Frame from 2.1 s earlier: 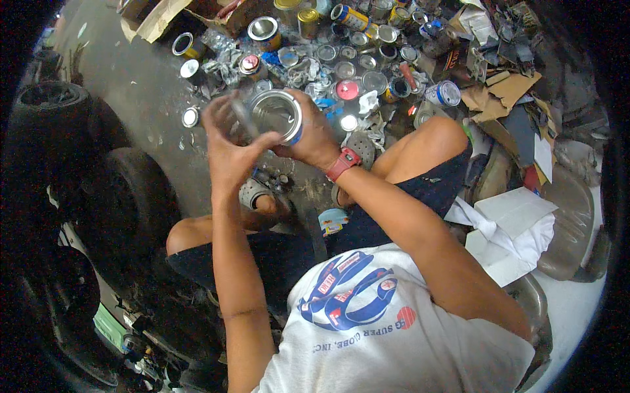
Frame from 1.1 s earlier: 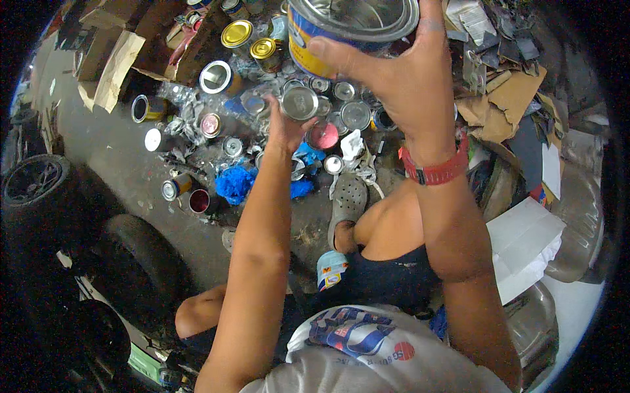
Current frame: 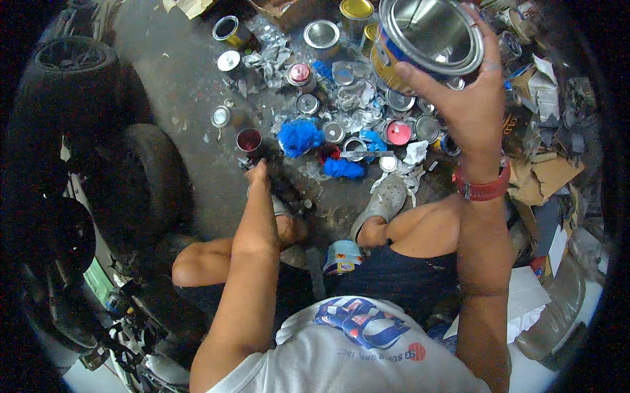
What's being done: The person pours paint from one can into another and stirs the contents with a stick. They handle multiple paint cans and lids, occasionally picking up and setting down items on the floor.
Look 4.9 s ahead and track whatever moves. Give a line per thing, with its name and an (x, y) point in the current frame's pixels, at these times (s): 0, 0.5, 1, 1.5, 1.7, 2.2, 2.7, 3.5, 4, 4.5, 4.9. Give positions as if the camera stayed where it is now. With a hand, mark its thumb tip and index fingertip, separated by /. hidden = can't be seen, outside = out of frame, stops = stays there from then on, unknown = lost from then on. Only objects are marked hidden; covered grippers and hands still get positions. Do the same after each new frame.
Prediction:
large blue and yellow paint can: (426, 44) (361, 58) (349, 133) (320, 172) (316, 173) (308, 174) (314, 169) (312, 170) (309, 168) (312, 164) (312, 160)
spray gun with cup of dark red paint: (249, 144) (237, 144) (257, 156) (301, 155) stops
left hand: (266, 157)/(252, 170) (260, 157)/(252, 156) (263, 182)/(248, 170) (291, 179)/(273, 164) stops
right hand: (395, 65)/(461, 7) (344, 94)/(389, 11) (336, 166)/(381, 82) (327, 192)/(331, 145) (323, 191)/(325, 145) (303, 190)/(319, 159) (309, 183)/(302, 163) (305, 188)/(295, 160) (304, 184)/(288, 159) (310, 176)/(286, 159) (312, 178)/(284, 159)

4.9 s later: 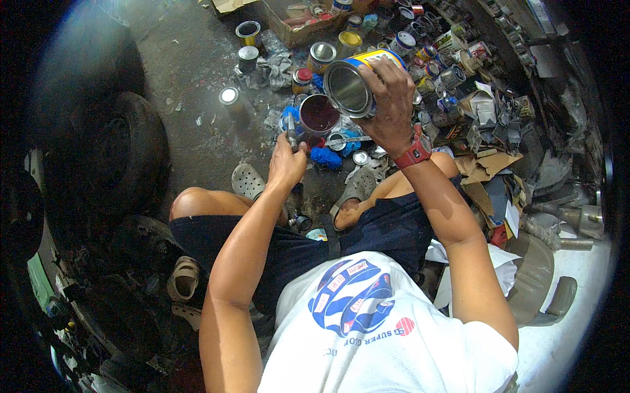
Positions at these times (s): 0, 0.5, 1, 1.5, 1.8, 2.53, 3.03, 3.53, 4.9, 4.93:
large blue and yellow paint can: (361, 84) (359, 81) (351, 77) (342, 69) (344, 68) (344, 74) (343, 75) (339, 71) (268, 98) (270, 99)
spray gun with cup of dark red paint: (318, 116) (316, 114) (313, 113) (308, 110) (308, 108) (305, 108) (307, 107) (308, 109) (233, 141) (234, 140)
left hand: (303, 143)/(284, 133) (301, 142)/(283, 134) (299, 140)/(281, 132) (297, 138)/(277, 131) (296, 136)/(278, 132) (295, 136)/(273, 126) (298, 135)/(272, 122) (295, 137)/(271, 124) (252, 154)/(240, 148) (252, 155)/(241, 148)
right hand: (344, 111)/(360, 67) (342, 109)/(351, 68) (341, 103)/(344, 63) (329, 97)/(361, 41) (332, 97)/(365, 41) (335, 105)/(361, 48) (334, 104)/(341, 54) (334, 102)/(329, 58) (268, 114)/(277, 87) (269, 114)/(279, 86)

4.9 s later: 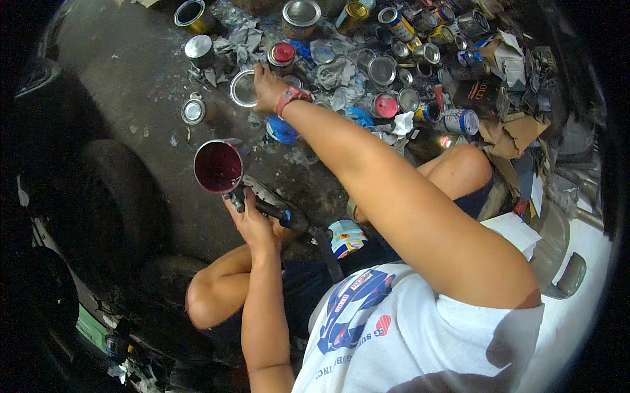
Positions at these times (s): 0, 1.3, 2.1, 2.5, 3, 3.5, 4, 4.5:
large silver can lid: (382, 70) (382, 70) (383, 64) (375, 64) (274, 67) (252, 86) stops
spray gun with cup of dark red paint: (219, 170) (261, 154) (256, 150) (264, 149) stops
left hand: (247, 188)/(231, 177) (273, 166)/(254, 168) (284, 171)/(249, 177) (238, 180)/(210, 130) (302, 203)/(306, 155) (303, 205)/(306, 158) (304, 202)/(306, 156) (301, 201)/(300, 155)
right hand: (252, 106)/(254, 68) (289, 65)/(281, 39) (376, 68)/(394, 54) (360, 76)/(383, 51) (268, 86)/(284, 47) (259, 106)/(258, 77) (260, 98)/(259, 74) (285, 64)/(288, 40)

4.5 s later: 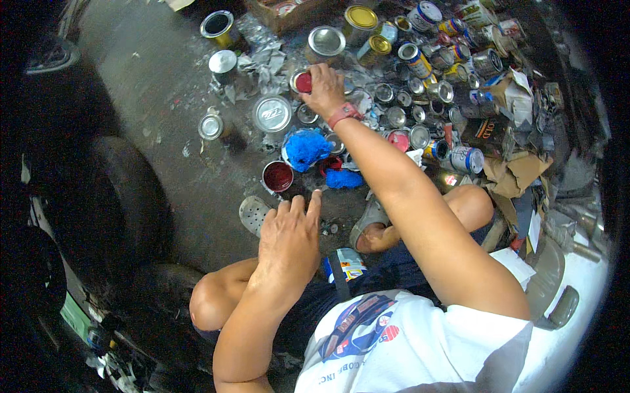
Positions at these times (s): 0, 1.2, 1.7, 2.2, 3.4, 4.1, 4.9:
small blue-labelled can: (301, 87) (315, 73) (347, 179) (355, 193) (356, 188) (317, 174) (305, 159)
small silver can lid: hidden (315, 71) (348, 180) (357, 195) (357, 190) (230, 141) hidden
small red-stained lid: (305, 83) (359, 97) stops
left hand: (311, 235)/(314, 191) (298, 197)/(296, 156) (351, 203)/(335, 157) (357, 210)/(334, 172) (351, 207)/(349, 178) (269, 175)/(200, 120) (239, 186)/(181, 140)
right hand: (303, 93)/(309, 70) (301, 87)/(321, 56) (334, 194)/(350, 160) (332, 218)/(359, 181) (339, 205)/(366, 172) (309, 195)/(314, 156) (314, 172)/(289, 148)

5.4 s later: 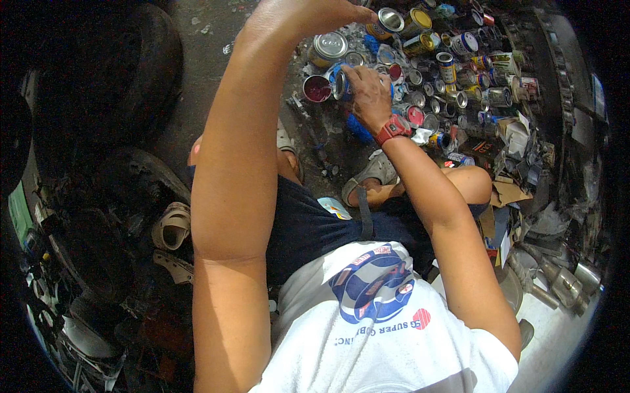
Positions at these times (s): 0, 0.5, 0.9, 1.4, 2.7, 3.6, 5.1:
small blue-labelled can: (346, 84) (347, 84) (346, 84) (345, 83) (383, 32) (361, 44) (369, 43)
small silver can lid: hidden hidden hidden hidden (393, 23) (363, 41) (373, 40)
left hand: (372, 16)/outside (370, 15)/outside (370, 17)/outside (366, 21)/outside (376, 44)/(371, 8) (314, 43)/(308, 18) (310, 113)/(299, 111)
right hand: (352, 92)/(342, 66) (350, 93)/(343, 65) (349, 97)/(343, 66) (346, 96)/(345, 65) (354, 42)/(389, 14) (343, 52)/(359, 30) (454, 105)/(438, 103)

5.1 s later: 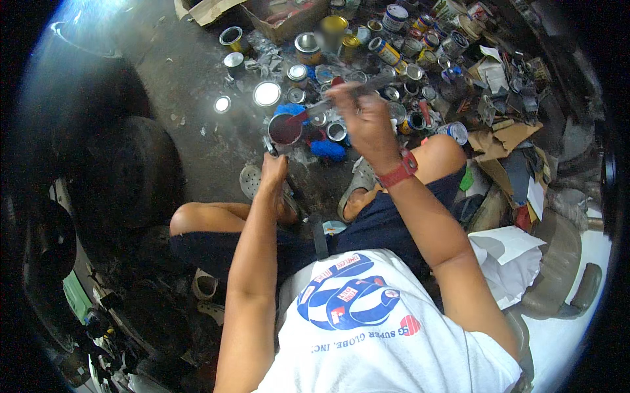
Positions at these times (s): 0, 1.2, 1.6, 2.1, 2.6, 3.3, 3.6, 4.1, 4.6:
spray gun with cup of dark red paint: (285, 132) (266, 111) (253, 111) (247, 118) (243, 125) (248, 123) (252, 122) (253, 125) (258, 122)
small red-stained lid: (338, 82) (338, 82) (338, 82) (338, 82) (340, 85) (337, 105) (318, 134) (318, 138) (319, 139)
flat metal stirring stick: (340, 99) (273, 71) (251, 67) (235, 68) (227, 78) (234, 71) (246, 68) (250, 72) (260, 72)
left hand: (282, 155)/(276, 157) (268, 136)/(271, 139) (259, 133)/(263, 135) (256, 139)/(260, 142) (255, 146)/(254, 146) (257, 142)/(258, 145) stops
right hand: (336, 95)/(336, 100) (334, 126)/(341, 127) (352, 153)/(360, 152) (348, 140)/(354, 136) (338, 96)/(346, 86) (328, 106)/(336, 96) (315, 147)/(324, 141) (317, 152)/(321, 144) (311, 159)/(317, 147)

